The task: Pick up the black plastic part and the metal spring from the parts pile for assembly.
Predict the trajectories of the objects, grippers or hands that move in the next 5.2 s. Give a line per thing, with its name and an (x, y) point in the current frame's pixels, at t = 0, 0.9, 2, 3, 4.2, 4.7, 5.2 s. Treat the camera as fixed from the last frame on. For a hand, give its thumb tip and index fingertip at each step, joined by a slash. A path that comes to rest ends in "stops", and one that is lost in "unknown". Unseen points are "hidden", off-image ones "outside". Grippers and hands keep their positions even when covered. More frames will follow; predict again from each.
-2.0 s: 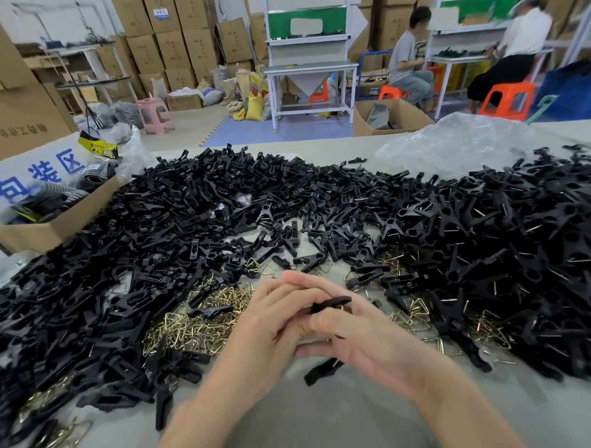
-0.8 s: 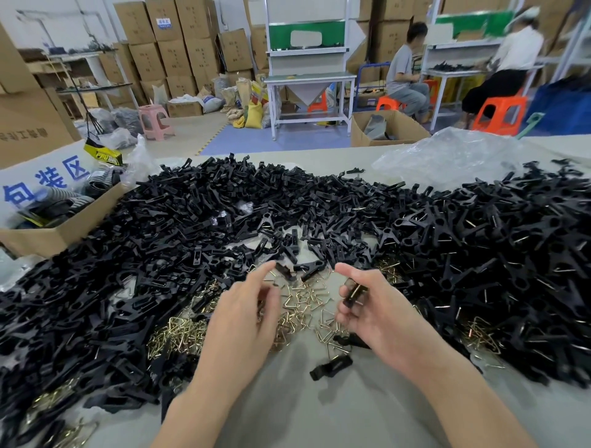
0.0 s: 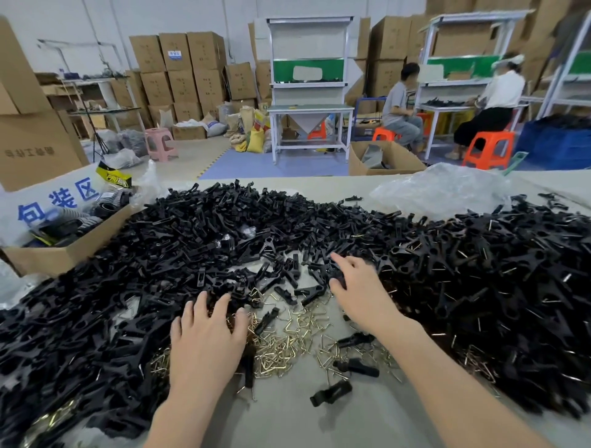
left hand: (242, 311)/(226, 292) (263, 286)/(243, 268) (369, 233)/(363, 237) (310, 196)/(290, 194) (291, 255)/(278, 247) (274, 245)/(272, 240) (306, 308)/(310, 284)
right hand: (331, 277)/(331, 252) (307, 308)/(307, 289) (311, 305)/(319, 286) (315, 263)/(327, 242) (320, 276)/(330, 279) (336, 285)/(339, 284) (340, 315)/(341, 300)

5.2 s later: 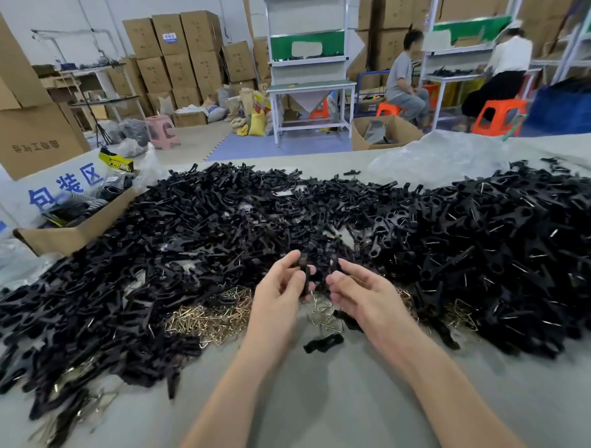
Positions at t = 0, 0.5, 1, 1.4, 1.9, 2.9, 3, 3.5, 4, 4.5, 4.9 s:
black plastic clip half: (303, 269) (311, 272) (317, 271) (318, 271) (323, 274) (312, 263) (300, 258) (295, 256) (324, 271) (323, 271) (344, 277)
black plastic clip half: (332, 267) (332, 274) (327, 277) (327, 278) (331, 282) (319, 269) (307, 264) (303, 262) (328, 279) (328, 280) (345, 292)
brass wire spring: hidden hidden hidden hidden hidden hidden hidden (324, 301) (342, 272) (335, 273) hidden
left hand: (300, 270)/(302, 248) (309, 271)/(316, 252) (311, 273)/(319, 260) (310, 272)/(317, 260) (328, 279)/(324, 269) (309, 275)/(304, 261) (299, 269)/(292, 258) (297, 268)/(291, 258) (317, 282)/(320, 264) (318, 283)/(320, 265) (334, 292)/(341, 275)
right hand: (333, 277)/(333, 263) (331, 275)/(323, 266) (325, 278)/(322, 264) (325, 280)/(324, 266) (332, 270)/(319, 257) (336, 269)/(333, 258) (326, 294)/(323, 289) (324, 295)/(316, 296) (349, 264)/(342, 262) (342, 268)/(335, 271) (333, 283)/(313, 257)

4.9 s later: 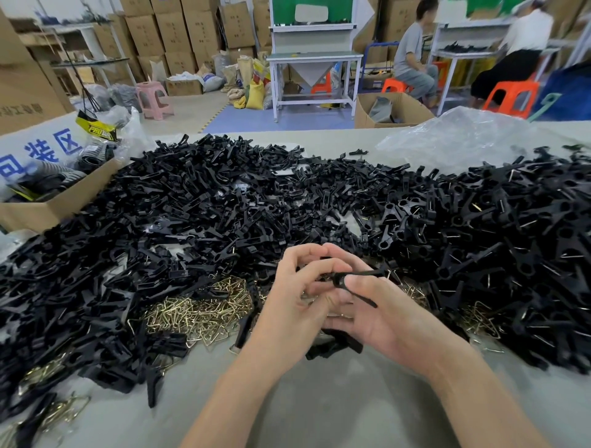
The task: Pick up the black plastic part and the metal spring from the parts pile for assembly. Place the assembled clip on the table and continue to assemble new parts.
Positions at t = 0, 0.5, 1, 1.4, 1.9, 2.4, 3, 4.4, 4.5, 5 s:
black plastic clip half: (356, 275) (355, 285) (351, 292) (358, 300) (345, 300) (335, 303) hidden hidden hidden hidden
black plastic clip half: (356, 292) (357, 309) (356, 317) (365, 312) (358, 318) hidden hidden hidden hidden hidden
left hand: (342, 290)/(352, 272) (337, 296)/(357, 284) (358, 314)/(364, 283) (365, 295)/(370, 274) (361, 301)/(351, 295) (357, 315)/(343, 311) (361, 299)/(356, 297) (275, 279)/(266, 265) (278, 278)/(263, 263) (264, 256)/(255, 245)
right hand: (343, 283)/(319, 248) (328, 292)/(306, 294) (324, 301)/(309, 309) (372, 280)/(328, 302) (358, 259)/(316, 312) (310, 316)/(321, 331) (315, 294)/(327, 322) (319, 284)/(315, 275) (323, 280)/(317, 271) (342, 258)/(338, 244)

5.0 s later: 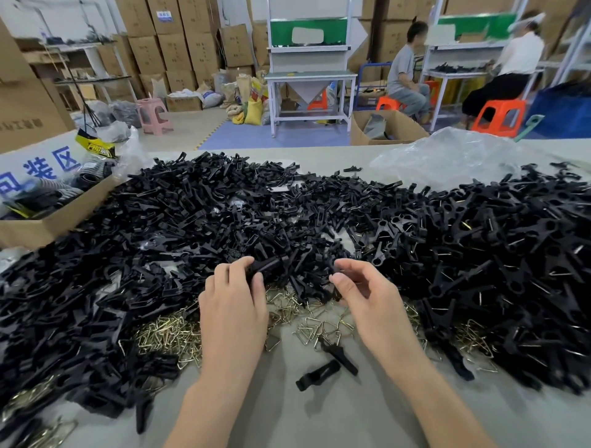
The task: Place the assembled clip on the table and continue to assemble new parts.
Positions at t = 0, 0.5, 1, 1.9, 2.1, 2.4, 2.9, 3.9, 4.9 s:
black plastic clip half: (336, 277) (342, 277) (334, 281) (317, 285) (315, 288) (315, 290) (318, 289) (280, 261) (285, 264)
black plastic clip half: (261, 267) (267, 269) (274, 271) (303, 277) (304, 280) (306, 278) (307, 293) (278, 269) (283, 273)
brass wire spring: hidden hidden hidden hidden hidden hidden hidden (309, 322) (328, 297)
left hand: (257, 275)/(249, 263) (258, 268)/(262, 276) (276, 275)/(275, 263) (297, 274)/(304, 252) (299, 276)/(307, 256) (297, 275)/(306, 255) (309, 286)/(316, 265) (270, 262)/(265, 249) (274, 263)/(271, 250)
right hand: (335, 276)/(331, 263) (343, 278)/(330, 265) (333, 283)/(326, 266) (316, 288)/(311, 263) (315, 293)/(307, 268) (318, 291)/(312, 265) (320, 293)/(315, 275) (307, 317)/(308, 322) (327, 293)/(310, 281)

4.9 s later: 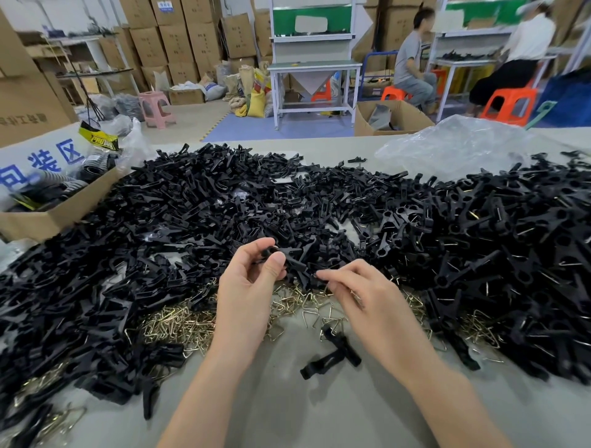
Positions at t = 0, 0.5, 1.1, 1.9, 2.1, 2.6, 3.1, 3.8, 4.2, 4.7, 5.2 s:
black plastic clip half: (289, 254) (324, 265) (332, 263) (336, 280) (332, 299) (325, 294) (331, 293) (313, 273) (360, 234) hidden hidden
black plastic clip half: (287, 262) (322, 276) (333, 275) (341, 302) hidden hidden hidden hidden hidden hidden hidden
brass wire spring: (332, 286) (337, 270) (341, 263) hidden hidden hidden hidden hidden hidden hidden hidden
left hand: (277, 253)/(275, 240) (315, 273)/(316, 252) (324, 282)/(323, 261) (347, 287)/(353, 276) (357, 313)/(346, 298) (345, 298)/(341, 312) (354, 305)/(361, 270) (328, 273)/(333, 251) (294, 257)/(315, 250) (291, 284)/(290, 269) (285, 285)/(286, 273)
right hand: (331, 283)/(314, 271) (342, 266)/(347, 254) (340, 261)/(340, 250) (329, 287)/(302, 267) (329, 293)/(289, 283) (306, 304)/(304, 305) (311, 309)/(306, 301) (314, 279)/(298, 292) (371, 228)/(344, 238) (326, 273)/(318, 255) (323, 282)/(313, 277)

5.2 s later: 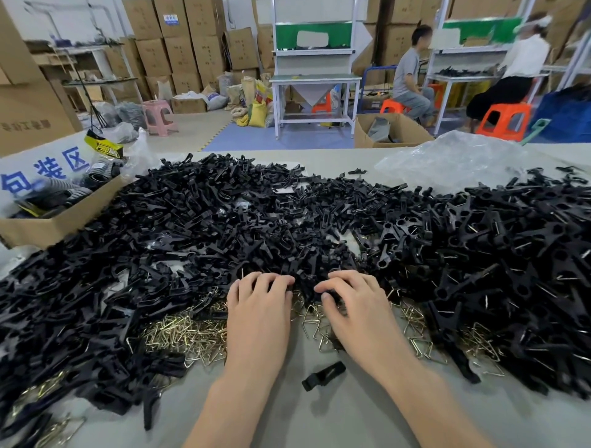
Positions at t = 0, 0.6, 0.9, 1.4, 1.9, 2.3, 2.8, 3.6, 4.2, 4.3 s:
black plastic clip half: hidden hidden hidden (305, 273) (311, 273) (320, 281) (312, 289) (311, 292) hidden hidden
black plastic clip half: hidden hidden (328, 276) (327, 280) (341, 276) (328, 280) (323, 283) (319, 289) (330, 276) (325, 271)
left hand: (287, 296)/(288, 283) (298, 301)/(290, 279) (318, 290)/(318, 270) (301, 272)/(306, 252) (305, 278)/(315, 262) (314, 278)/(321, 279) (306, 270)/(311, 278) (306, 270)/(314, 278) (239, 291)/(237, 288) (252, 304)/(242, 297)
right hand: (325, 293)/(315, 288) (321, 295)/(314, 290) (322, 283)/(310, 283) (334, 279)/(333, 264) (337, 273)/(336, 258) (328, 281)/(323, 261) (324, 283)/(318, 264) (321, 285)/(308, 272) (328, 286)/(326, 265) (326, 286)/(327, 262)

